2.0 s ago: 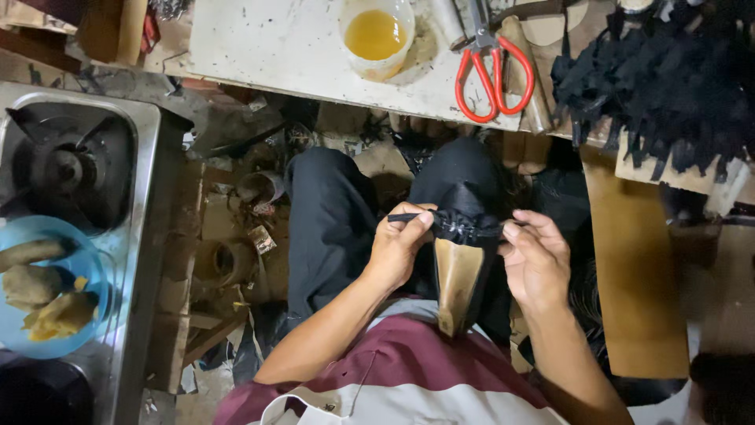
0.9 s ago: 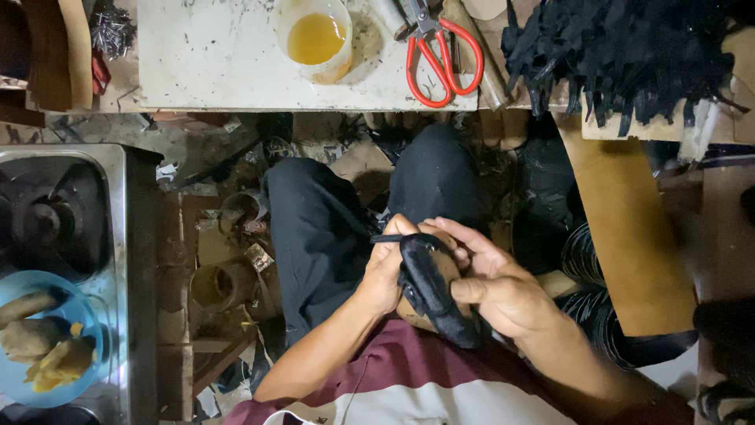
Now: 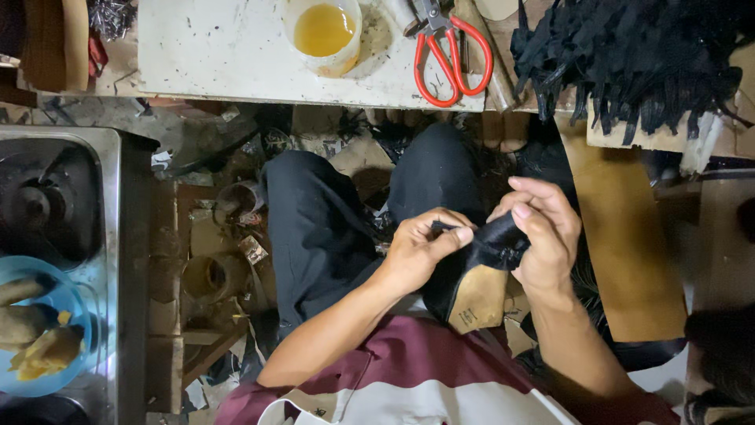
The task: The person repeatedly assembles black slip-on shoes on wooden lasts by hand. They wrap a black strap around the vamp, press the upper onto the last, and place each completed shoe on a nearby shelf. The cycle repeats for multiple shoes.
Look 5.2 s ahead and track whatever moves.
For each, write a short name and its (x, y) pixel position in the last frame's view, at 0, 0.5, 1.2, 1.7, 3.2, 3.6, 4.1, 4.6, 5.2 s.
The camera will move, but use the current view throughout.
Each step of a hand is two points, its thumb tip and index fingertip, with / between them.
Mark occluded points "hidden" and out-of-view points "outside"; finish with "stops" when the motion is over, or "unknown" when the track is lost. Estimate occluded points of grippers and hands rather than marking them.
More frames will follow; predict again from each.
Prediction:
black shoe on wooden last: (481, 272) (486, 237) (458, 79) (364, 19) (296, 77) (273, 117) (260, 90) (248, 91) (221, 108)
black ruffled strap: (498, 251) (473, 210) (477, 39) (386, 1) hidden (322, 113) (311, 62) (297, 54) (265, 71)
tan cardboard strip: hidden hidden hidden hidden (319, 39) (328, 88) (287, 103) (252, 90) (223, 106)
left hand: (464, 235)/(466, 236) (480, 248)/(489, 203) (433, 105)/(467, 74) (329, 36)/outside (230, 58)/(210, 9) (218, 147)/(202, 103) (159, 87)/(202, 74) (177, 93)/(183, 70) (153, 104)/(158, 92)
right hand: (518, 211)/(511, 184) (560, 206)/(538, 132) outside outside (395, 52)/(392, 11) (384, 87)/(387, 48) (341, 96)/(342, 64) (314, 88)/(316, 55) (284, 102)/(290, 72)

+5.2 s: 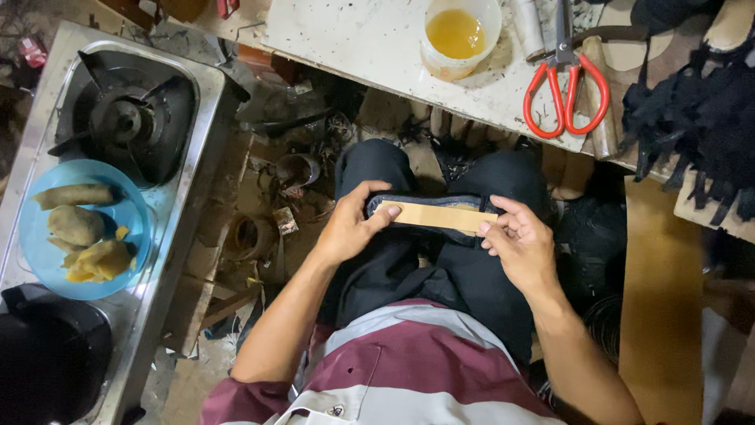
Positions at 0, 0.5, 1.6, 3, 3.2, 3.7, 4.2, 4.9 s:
black shoe on wooden last: (434, 218) (439, 250) (414, 333) (449, 304) (464, 322) (471, 323) (477, 327) (480, 318)
black ruffled strap: (484, 205) (482, 241) (410, 285) (437, 248) (461, 265) (471, 272) (482, 275) (489, 264)
tan cardboard strip: (436, 217) (436, 254) (411, 335) (449, 307) (468, 328) (480, 331) (489, 338) (492, 332)
left hand: (396, 211)/(389, 191) (446, 275)/(463, 242) (413, 313)/(428, 282) (418, 272)/(449, 240) (439, 297)/(466, 251) (457, 304)/(461, 250) (474, 306)/(473, 254) (480, 297)/(475, 246)
right hand: (484, 227)/(491, 201) (480, 263)/(491, 232) (486, 293)/(503, 251) (464, 397)/(447, 375) (501, 320)/(486, 279) (505, 335)/(503, 298) (503, 312)/(506, 288) (503, 313)/(505, 298)

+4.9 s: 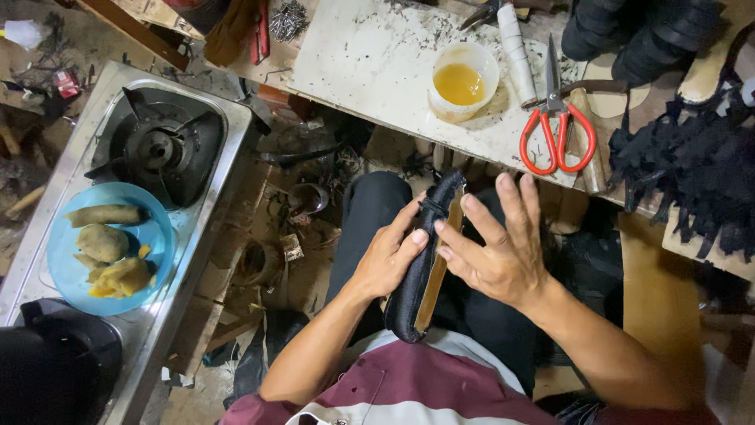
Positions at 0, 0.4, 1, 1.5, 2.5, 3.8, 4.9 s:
black shoe on wooden last: (425, 257) (430, 260) (389, 218) (377, 248) (432, 209) (435, 236) (497, 234)
black ruffled strap: (433, 208) (441, 213) (344, 219) (334, 266) hidden (398, 265) (465, 178)
tan cardboard strip: (436, 272) (443, 274) (397, 221) (383, 241) (449, 194) (452, 228) (521, 244)
left hand: (422, 234)/(423, 196) (432, 240)/(431, 198) (330, 207)/(365, 186) (315, 236)/(379, 217) (401, 217)/(411, 176) (391, 237)/(423, 195) (454, 274)/(474, 243)
right hand: (442, 244)/(440, 225) (459, 238)/(453, 219) (495, 246)/(476, 207) (454, 123)/(474, 102) (427, 261)/(420, 233) (449, 275)/(454, 237) (514, 351)/(547, 270)

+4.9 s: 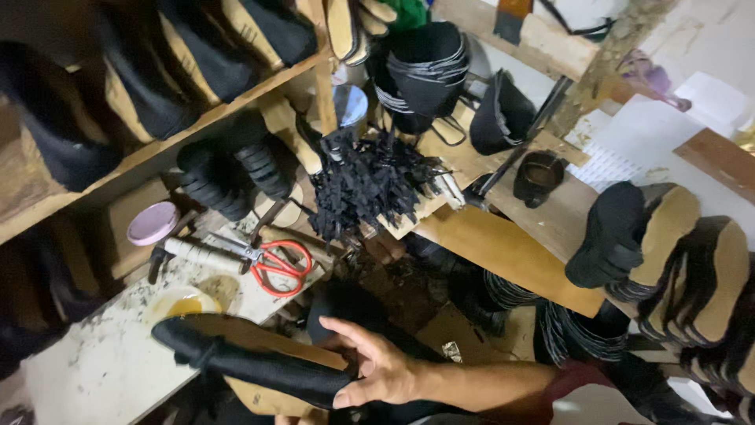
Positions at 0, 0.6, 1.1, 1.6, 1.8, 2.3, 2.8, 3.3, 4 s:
black shoe on wooden last: (254, 360) (138, 310) outside outside outside outside outside hidden hidden
black ruffled strap: (206, 354) (120, 271) hidden hidden hidden hidden hidden hidden hidden
tan cardboard strip: (277, 342) (170, 302) outside outside outside outside outside hidden hidden
black shoe on wooden last: (53, 118) (53, 118) (53, 118) (53, 118) (53, 118) (53, 118) outside (267, 329) (335, 346)
left hand: (294, 398)/(296, 355) (133, 392)/(140, 365) outside outside outside (35, 157)/outside (1, 121)/outside (243, 410)/(256, 376) (338, 369)/(294, 331)
right hand: (346, 402)/(324, 323) (336, 341)/(321, 302) (316, 341)/(299, 316) (312, 345)/(295, 326) (311, 347)/(295, 330) (309, 352)/(293, 331) (319, 353)/(302, 332) (296, 317)/(303, 247) (337, 313)/(288, 306)

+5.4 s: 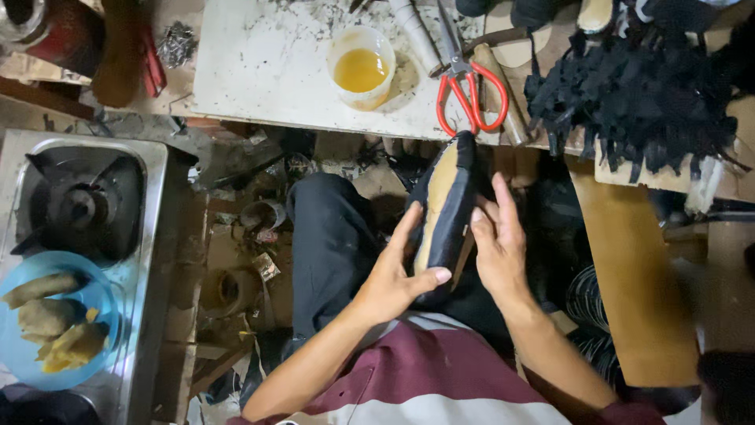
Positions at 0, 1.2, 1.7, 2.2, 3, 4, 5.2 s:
black shoe on wooden last: (447, 218) (443, 207) (446, 211) (461, 215) (477, 245) (475, 255) (465, 258)
left hand: (442, 274)/(416, 207) (440, 259)/(413, 206) (439, 259)/(416, 206) (434, 250)/(435, 217) (448, 260)/(441, 222) (450, 249)/(448, 225) (426, 235)/(429, 221)
right hand: (478, 213)/(503, 174) (445, 233)/(471, 169) (448, 238)/(484, 175) (481, 226)/(500, 172) (477, 256)/(526, 203) (468, 277)/(507, 228) outside

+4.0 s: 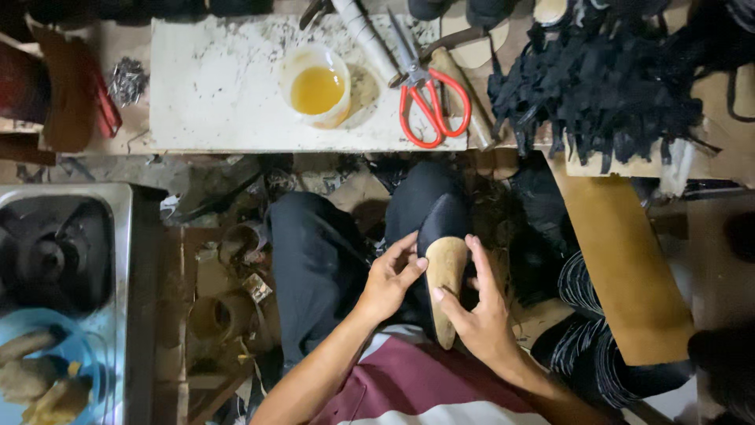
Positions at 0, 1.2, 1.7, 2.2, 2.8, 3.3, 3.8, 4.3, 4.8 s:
black ruffled strap: hidden outside (426, 204) (421, 220) (431, 225) (439, 228) stops
left hand: (423, 261)/(420, 235) (396, 250)/(399, 235) (393, 211)/(405, 216) (389, 221)/(399, 226) (412, 248)/(406, 198) (399, 242)/(406, 231) (402, 223)/(409, 218) (406, 223)/(410, 229) (405, 226)/(407, 227)
right hand: (439, 291)/(473, 237) (705, 2)/outside (460, 204)/(469, 163) (448, 221)/(458, 182) (446, 247)/(450, 193) (483, 222)/(502, 180) (478, 235)/(497, 203) (481, 235)/(496, 207) (482, 234)/(492, 211)

